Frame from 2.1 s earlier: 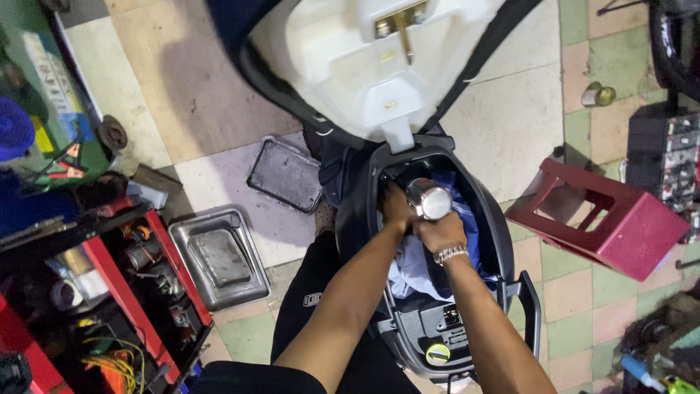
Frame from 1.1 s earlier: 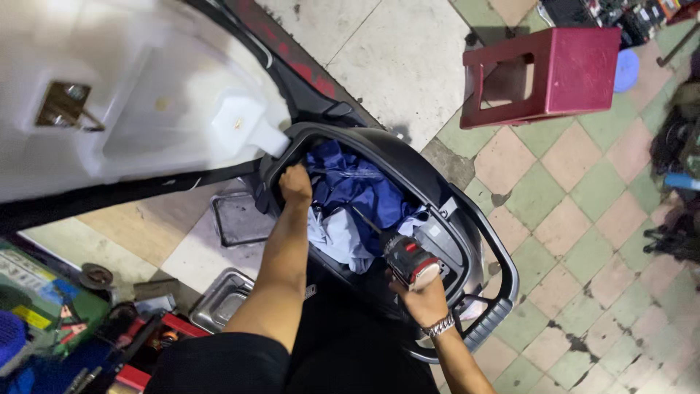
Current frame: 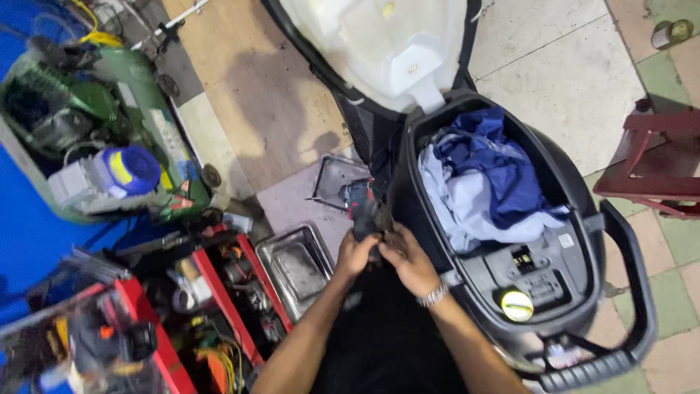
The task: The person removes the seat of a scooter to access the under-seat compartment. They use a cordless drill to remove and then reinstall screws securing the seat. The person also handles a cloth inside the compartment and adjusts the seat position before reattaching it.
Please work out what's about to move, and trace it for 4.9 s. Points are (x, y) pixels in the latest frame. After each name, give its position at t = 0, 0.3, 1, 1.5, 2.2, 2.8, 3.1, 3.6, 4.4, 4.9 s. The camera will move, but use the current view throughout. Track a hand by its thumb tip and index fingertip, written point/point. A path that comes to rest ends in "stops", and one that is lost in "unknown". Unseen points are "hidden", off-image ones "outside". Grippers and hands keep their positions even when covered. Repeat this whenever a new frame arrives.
black scooter seat with storage bin: (377, 46) (377, 46) outside (494, 45) (542, 181) (505, 229) (498, 223) (496, 241) outside outside
red and black cordless drill: (363, 210) (360, 139) hidden hidden hidden hidden hidden hidden hidden hidden
left hand: (378, 235)/(371, 233) (374, 154)/(362, 161) (315, 56)/(294, 37) (428, 145)/(404, 77) (497, 269)/(508, 213) (398, 88)/(399, 111) (407, 84)/(423, 98) (425, 109)/(443, 119) outside outside
right hand: (385, 250)/(391, 228) (386, 258)/(392, 243) (521, 339)/(534, 349) (517, 324)/(556, 335) (581, 347)/(558, 338) (591, 361)/(579, 340) (583, 377)/(586, 357) outside outside outside

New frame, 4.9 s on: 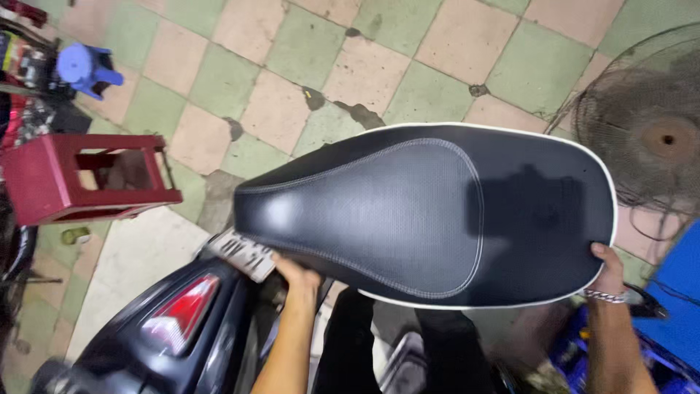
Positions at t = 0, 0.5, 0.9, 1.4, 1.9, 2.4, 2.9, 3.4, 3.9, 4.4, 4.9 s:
black scooter seat with storage bin: (437, 217) (444, 152) (442, 139) (445, 139) (445, 138) (451, 142) (454, 140) (455, 142) (455, 141) (457, 157) (426, 151)
left hand: (271, 247)/(295, 228) (344, 179)/(369, 177) (344, 180)/(369, 176) (408, 182)/(410, 168) (412, 155)/(414, 147) (420, 159)/(422, 155) (420, 161)/(422, 156) (420, 164)/(420, 159) (421, 165)/(423, 157) (406, 194)/(415, 189) (369, 187)/(376, 184)
right hand: (594, 239)/(575, 229) (535, 162)/(532, 154) (515, 149)/(512, 141) (491, 147)/(475, 141) (434, 183)/(446, 165) (444, 173)/(444, 172) (445, 170)/(439, 174) (449, 168)/(444, 176) (443, 170)/(434, 175) (455, 211)/(449, 211) (469, 212)/(467, 211)

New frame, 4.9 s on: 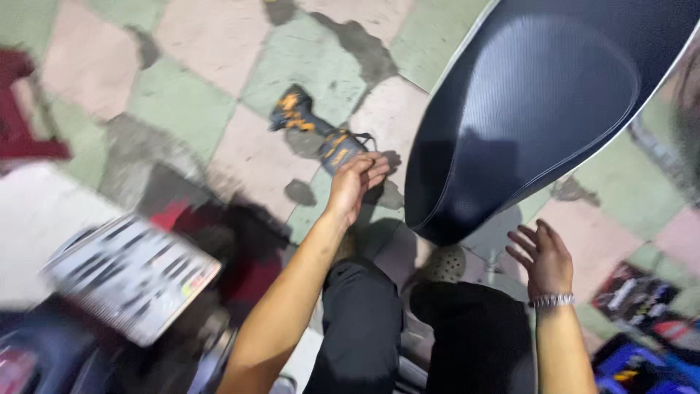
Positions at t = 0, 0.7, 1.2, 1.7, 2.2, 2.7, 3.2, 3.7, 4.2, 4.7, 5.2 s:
left hand: (367, 163)/(379, 159) outside outside outside outside outside outside outside outside outside outside
right hand: (538, 228)/(528, 221) outside outside outside outside outside outside outside outside outside outside

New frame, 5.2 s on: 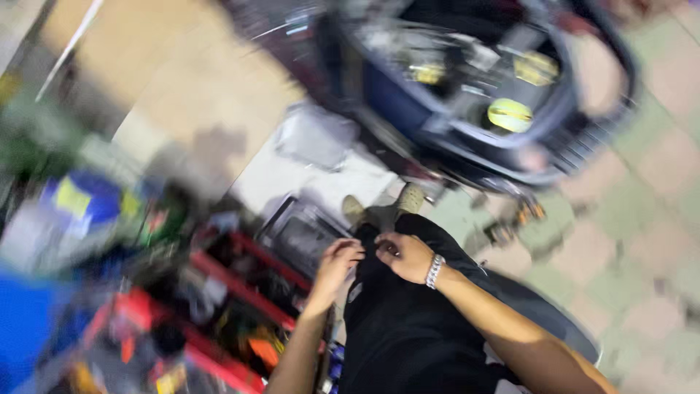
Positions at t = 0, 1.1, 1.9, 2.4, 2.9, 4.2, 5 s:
orange and black impact wrench: (516, 221) (531, 220) (557, 262) (522, 341) outside outside (468, 359)
left hand: (353, 247)/(357, 243) (542, 249)/(539, 252) (534, 282)/(533, 282) (432, 351)/(432, 347) outside outside outside
right hand: (381, 257)/(379, 245) (516, 237)/(520, 236) (538, 258)/(539, 250) (504, 347)/(501, 330) outside outside (457, 371)/(447, 353)

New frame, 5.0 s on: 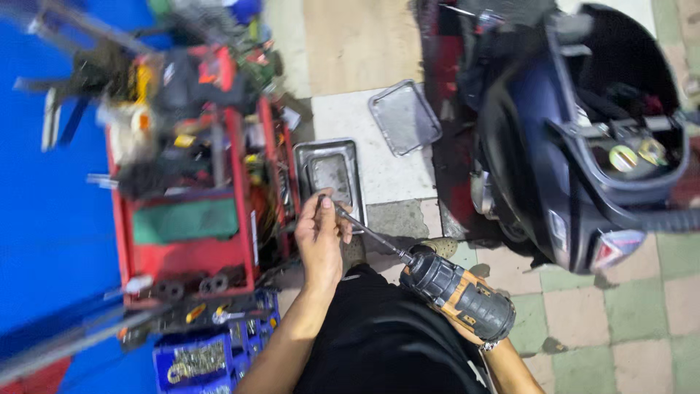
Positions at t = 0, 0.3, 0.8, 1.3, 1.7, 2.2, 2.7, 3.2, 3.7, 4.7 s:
orange and black impact wrench: (459, 295) (515, 303) (645, 273) (612, 166) (634, 137) (665, 131) (659, 108) (649, 118) (644, 112) (643, 111)
long socket extension bit: (366, 231) (471, 217) (618, 206) (600, 133) hidden hidden hidden hidden hidden hidden
left hand: (325, 200)/(331, 192) (472, 173)/(466, 179) (606, 178)/(607, 185) (591, 133)/(590, 144) (592, 125)/(597, 135) (608, 112)/(616, 125) (583, 113)/(574, 115) (587, 112)/(594, 113) (591, 111)/(597, 111) (589, 113)/(602, 111)
right hand: (439, 303)/(441, 283) (496, 301)/(503, 284) (633, 274)/(639, 253) (612, 178)/(614, 180) (645, 153)/(643, 147) (673, 145)/(675, 131) (671, 107)/(660, 111) (654, 116)/(653, 129) (649, 109)/(647, 126) (642, 108)/(642, 122)

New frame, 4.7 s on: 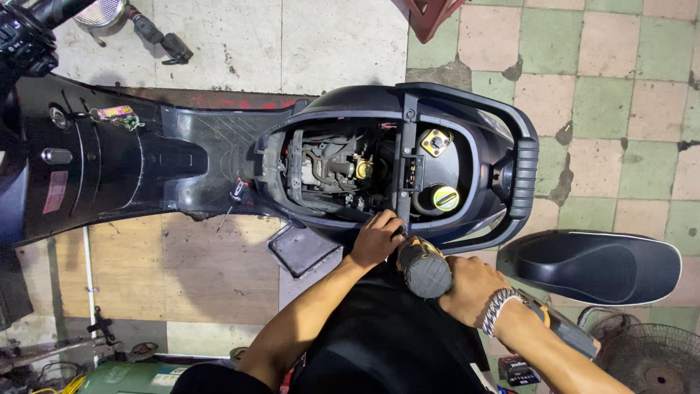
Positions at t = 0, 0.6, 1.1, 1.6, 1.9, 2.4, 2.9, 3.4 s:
orange and black impact wrench: (440, 276) (460, 267) (488, 135) (471, 110) (458, 93) (452, 84) (457, 86) (484, 101)
long socket extension bit: hidden (408, 232) (428, 119) hidden hidden hidden hidden (420, 103)
left hand: (402, 237)/(401, 222) (405, 234)/(399, 224) (384, 182)/(384, 187) (390, 146)/(387, 149) (397, 122)/(394, 115) (402, 121)/(397, 110) (407, 123)/(400, 106) (413, 112)/(402, 108)
right hand: (444, 298)/(449, 271) (470, 291)/(474, 265) (471, 155)/(475, 141) (463, 133)/(472, 126) (463, 115)/(474, 102) (452, 111)/(468, 97) (454, 111)/(472, 98) (482, 132)/(496, 124)

